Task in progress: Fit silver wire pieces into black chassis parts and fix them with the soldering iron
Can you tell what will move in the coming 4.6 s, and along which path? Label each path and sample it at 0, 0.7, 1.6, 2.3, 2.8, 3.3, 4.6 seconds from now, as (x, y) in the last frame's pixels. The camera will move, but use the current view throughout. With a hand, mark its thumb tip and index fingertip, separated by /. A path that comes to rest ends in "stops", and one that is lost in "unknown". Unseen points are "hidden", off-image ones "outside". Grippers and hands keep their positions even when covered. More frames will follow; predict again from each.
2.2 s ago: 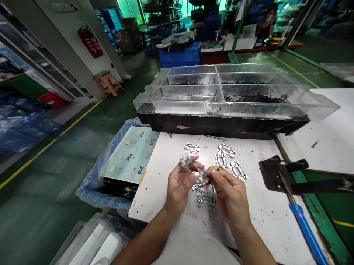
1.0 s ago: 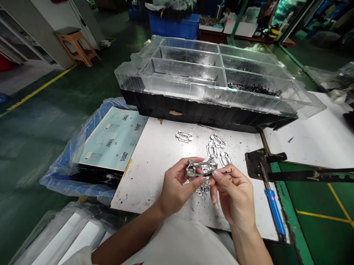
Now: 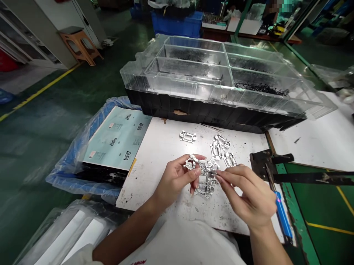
silver metal chassis frame: (201, 167) (207, 172) (208, 178) (211, 176) (206, 173) (201, 175) (225, 195)
thin black plastic piece: (212, 173) (211, 171) (207, 178) (211, 176) (210, 173) (202, 174) (225, 196)
left hand: (204, 170)/(206, 160) (213, 177)/(215, 166) (213, 181)/(222, 174) (208, 179)/(213, 173) (204, 172)/(207, 168) (200, 175)/(204, 170) (231, 203)/(233, 195)
right hand: (220, 180)/(215, 176) (217, 173)/(216, 174) (219, 181)/(219, 176) (227, 183)/(233, 179) (223, 182)/(232, 177) (217, 181)/(221, 179) (229, 197)/(244, 193)

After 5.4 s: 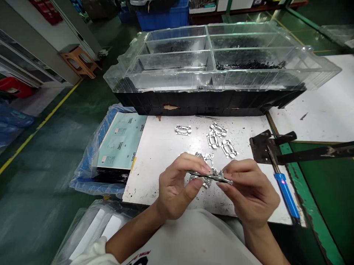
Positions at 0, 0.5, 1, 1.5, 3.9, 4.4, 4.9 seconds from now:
silver metal chassis frame: (210, 177) (211, 181) (205, 176) (211, 178) hidden (167, 142) (167, 142)
thin black plastic piece: (210, 178) (209, 181) (202, 174) (205, 175) hidden hidden hidden
left hand: (203, 182)/(209, 176) (198, 181)/(204, 180) (195, 178)/(200, 173) (193, 178)/(201, 172) unknown
right hand: (219, 182)/(228, 178) (216, 188)/(224, 184) (216, 180)/(222, 176) (219, 179)/(225, 174) (221, 66)/(224, 64) unknown

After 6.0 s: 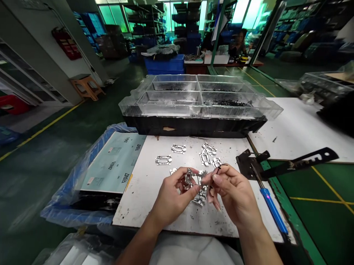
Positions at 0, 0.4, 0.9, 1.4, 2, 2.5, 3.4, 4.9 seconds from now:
silver metal chassis frame: (195, 178) (188, 182) (178, 184) (181, 182) (186, 187) (187, 189) (178, 186) (193, 191)
thin black plastic piece: (217, 170) (200, 178) (190, 177) (196, 180) (194, 184) (192, 185) (184, 183) (193, 193)
left hand: (201, 185)/(197, 175) (193, 179)/(196, 187) (181, 172)/(186, 182) (192, 177)/(188, 185) (198, 188)/(198, 173) (198, 191)/(202, 180) (177, 184)/(184, 177) (190, 196)/(193, 189)
right hand: (214, 176)/(215, 179) (205, 177)/(205, 175) (202, 185)/(198, 181) (205, 187)/(199, 183) (198, 187)/(195, 187) (196, 190)/(196, 194) (197, 193)/(195, 191) (202, 196)/(204, 192)

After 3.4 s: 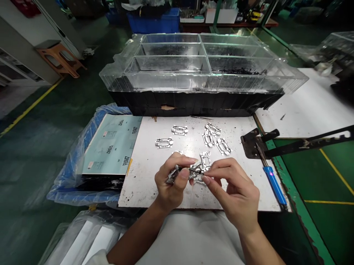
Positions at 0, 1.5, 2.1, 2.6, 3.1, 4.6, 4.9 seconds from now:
silver metal chassis frame: (185, 174) (204, 179) (210, 182) (212, 185) (210, 183) (202, 184) (206, 182)
thin black plastic piece: (192, 170) (204, 181) (210, 184) (212, 187) (209, 184) (199, 185) (206, 184)
left hand: (185, 172)/(192, 164) (203, 185)/(207, 179) (207, 190)/(206, 181) (209, 193)/(211, 186) (207, 188)/(216, 183) (190, 191)/(197, 184) (199, 189)/(203, 182)
right hand: (206, 179)/(206, 178) (213, 182)/(217, 179) (217, 185)/(223, 182) (221, 188)/(225, 185) (220, 185)/(226, 178) (211, 187)/(213, 185) (216, 187)/(220, 186)

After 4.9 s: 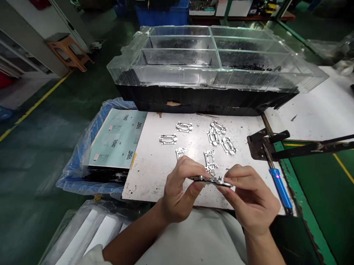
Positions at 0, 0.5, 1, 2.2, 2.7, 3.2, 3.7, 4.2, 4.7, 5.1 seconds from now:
silver metal chassis frame: (211, 180) (214, 180) (215, 183) (218, 178) (211, 172) (163, 159) (151, 156) stops
silver metal chassis frame: (180, 153) (180, 153) (180, 153) (180, 153) (180, 153) (180, 153) (180, 153) (183, 154) (182, 157) (187, 148)
thin black plastic piece: (211, 182) (219, 181) (221, 186) (226, 178) (219, 171) hidden hidden hidden hidden hidden
thin black plastic piece: hidden hidden hidden hidden hidden hidden hidden hidden (260, 60) (217, 139)
left hand: (205, 187)/(209, 180) (216, 183)/(220, 178) (218, 192)/(222, 186) (214, 180)/(223, 175) (207, 170)/(215, 169) (160, 154)/(160, 153) (170, 160)/(172, 152) (178, 157)/(178, 146) (183, 151)/(178, 147) (193, 146)/(197, 145)
right hand: (221, 186)/(226, 185) (225, 187)/(231, 187) (226, 190)/(237, 188) (231, 182)/(241, 179) (226, 178)/(236, 175) (194, 149)/(196, 148) (226, 53)/(230, 56) (230, 67)/(236, 70) (264, 54)/(268, 55) (220, 138)/(219, 140)

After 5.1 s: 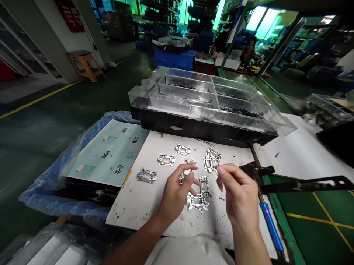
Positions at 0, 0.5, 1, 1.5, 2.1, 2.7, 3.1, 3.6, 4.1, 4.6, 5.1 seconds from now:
silver metal chassis frame: (188, 173) (196, 172) (203, 176) (200, 181) (207, 188) (208, 182) (206, 182) (200, 190) (200, 189) (200, 189) (203, 193)
thin black plastic piece: (216, 169) (206, 177) (211, 184) (210, 185) (219, 185) (219, 187) (219, 186) (207, 187) (204, 185) (200, 186) (204, 193)
left hand: (194, 172)/(197, 171) (208, 177)/(206, 175) (208, 178)/(208, 173) (196, 174)/(195, 170) (205, 186)/(204, 191) (208, 185)/(200, 165) (205, 181)/(206, 175) (210, 192)/(210, 186) (209, 190)/(209, 185) (205, 190)/(209, 186) (201, 197)/(207, 191)
right hand: (219, 169)/(218, 170) (207, 184)/(207, 184) (211, 187)/(211, 194) (213, 189)/(212, 194) (222, 185)/(217, 186) (218, 190)/(217, 192) (222, 192)/(221, 195) (213, 193)/(213, 198) (214, 195)/(215, 199) (210, 199)/(214, 198) (215, 204)/(218, 194)

